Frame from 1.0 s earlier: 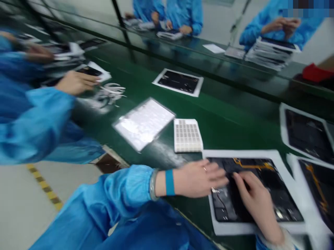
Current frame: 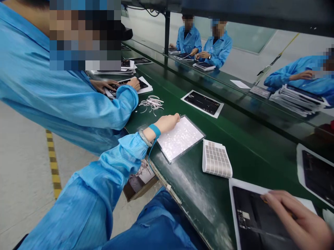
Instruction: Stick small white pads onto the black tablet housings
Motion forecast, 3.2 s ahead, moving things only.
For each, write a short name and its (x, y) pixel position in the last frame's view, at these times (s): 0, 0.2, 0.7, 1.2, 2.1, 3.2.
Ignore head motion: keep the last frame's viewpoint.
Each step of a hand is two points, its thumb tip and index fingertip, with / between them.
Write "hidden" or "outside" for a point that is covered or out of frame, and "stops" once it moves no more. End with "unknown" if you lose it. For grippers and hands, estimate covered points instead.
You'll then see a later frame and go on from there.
thin translucent strip: hidden hidden hidden hidden (265, 238) (275, 231)
left hand: (175, 122)/(177, 122) (185, 134)/(184, 134) (185, 144)/(186, 144) (185, 147)/(187, 148) (265, 246)/(259, 233) (255, 249)/(252, 246)
right hand: (260, 196)/(258, 197) (220, 163)/(216, 157) (190, 151)/(190, 157) (189, 150)/(188, 157) (279, 249)/outside outside

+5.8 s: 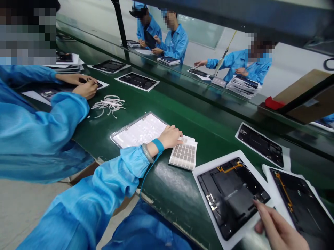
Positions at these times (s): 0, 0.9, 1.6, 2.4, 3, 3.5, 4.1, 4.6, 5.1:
small adhesive pad: hidden (204, 149) (214, 195) (214, 194) (216, 193) stops
left hand: (183, 142)/(180, 138) (185, 143)/(184, 136) (205, 197)/(208, 197) (207, 202)/(211, 195) (210, 203)/(212, 196) (212, 204)/(213, 196) (211, 202)/(213, 193) (150, 123)/(150, 124) (147, 110)/(147, 112)

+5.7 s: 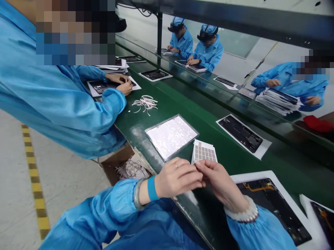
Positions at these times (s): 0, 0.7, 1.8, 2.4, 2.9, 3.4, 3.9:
black tablet housing on white liner: (269, 208) (269, 208) (269, 208) (269, 208) (246, 207) (255, 179) (261, 144)
thin translucent strip: (198, 169) (188, 156) (288, 244) (266, 215) (264, 215) (290, 187) hidden
small adhesive pad: (241, 208) (241, 208) (241, 208) (241, 208) (241, 208) (261, 187) hidden
left hand: (202, 181)/(202, 175) (184, 153)/(186, 153) (275, 249)/(271, 236) (257, 242)/(255, 240) (251, 238)/(248, 239) (243, 228)/(253, 238) (241, 223)/(249, 232)
right hand: (195, 164)/(196, 172) (189, 158)/(186, 159) (289, 248)/outside (293, 231)/(292, 238) (291, 214)/(292, 211) (314, 179)/(309, 178) outside

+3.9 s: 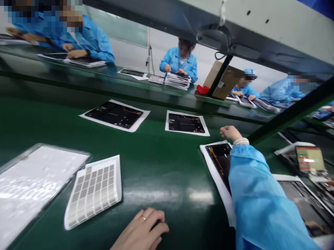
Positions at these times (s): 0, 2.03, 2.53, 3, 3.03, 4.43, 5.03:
black tablet housing on white liner: (221, 163) hidden (188, 202) stops
sheet of small adhesive pads: (94, 191) (94, 191) (105, 193) (105, 198) (105, 198) (106, 200) (108, 196)
left hand: (157, 233)/(166, 234) (89, 174)/(87, 166) (95, 174)/(95, 174) (96, 176)/(97, 173) (96, 176)/(96, 173) (99, 179)/(100, 180) (98, 177)/(101, 166)

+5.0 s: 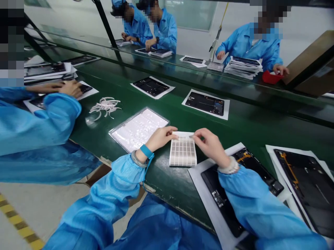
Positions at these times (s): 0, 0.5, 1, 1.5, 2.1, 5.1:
small adhesive pad: (192, 137) (219, 188) (219, 190) (219, 189) (222, 188) (222, 188)
left hand: (176, 135)/(176, 129) (209, 196)/(216, 194) (207, 193)/(214, 191) (212, 198)/(217, 189) (217, 193)/(217, 192) (142, 131)/(144, 133)
right hand: (195, 136)/(195, 139) (221, 184)/(222, 191) (221, 185)/(222, 192) (221, 185)/(222, 192) (235, 174)/(232, 171) (213, 169)/(209, 154)

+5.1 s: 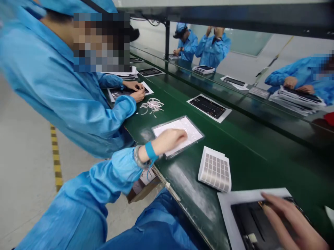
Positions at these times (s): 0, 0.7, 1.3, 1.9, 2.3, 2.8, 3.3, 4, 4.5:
thin translucent strip: hidden (201, 162) (202, 167) (260, 224) outside (291, 249) (288, 247) stops
left hand: (184, 138)/(184, 140) (200, 161)/(202, 159) (179, 138)/(182, 138) (259, 217)/(251, 221) outside outside outside outside outside
right hand: (256, 208)/(251, 188) (198, 164)/(199, 169) (204, 165)/(205, 173) (259, 224)/(257, 229) outside outside outside outside (324, 244)/(321, 239)

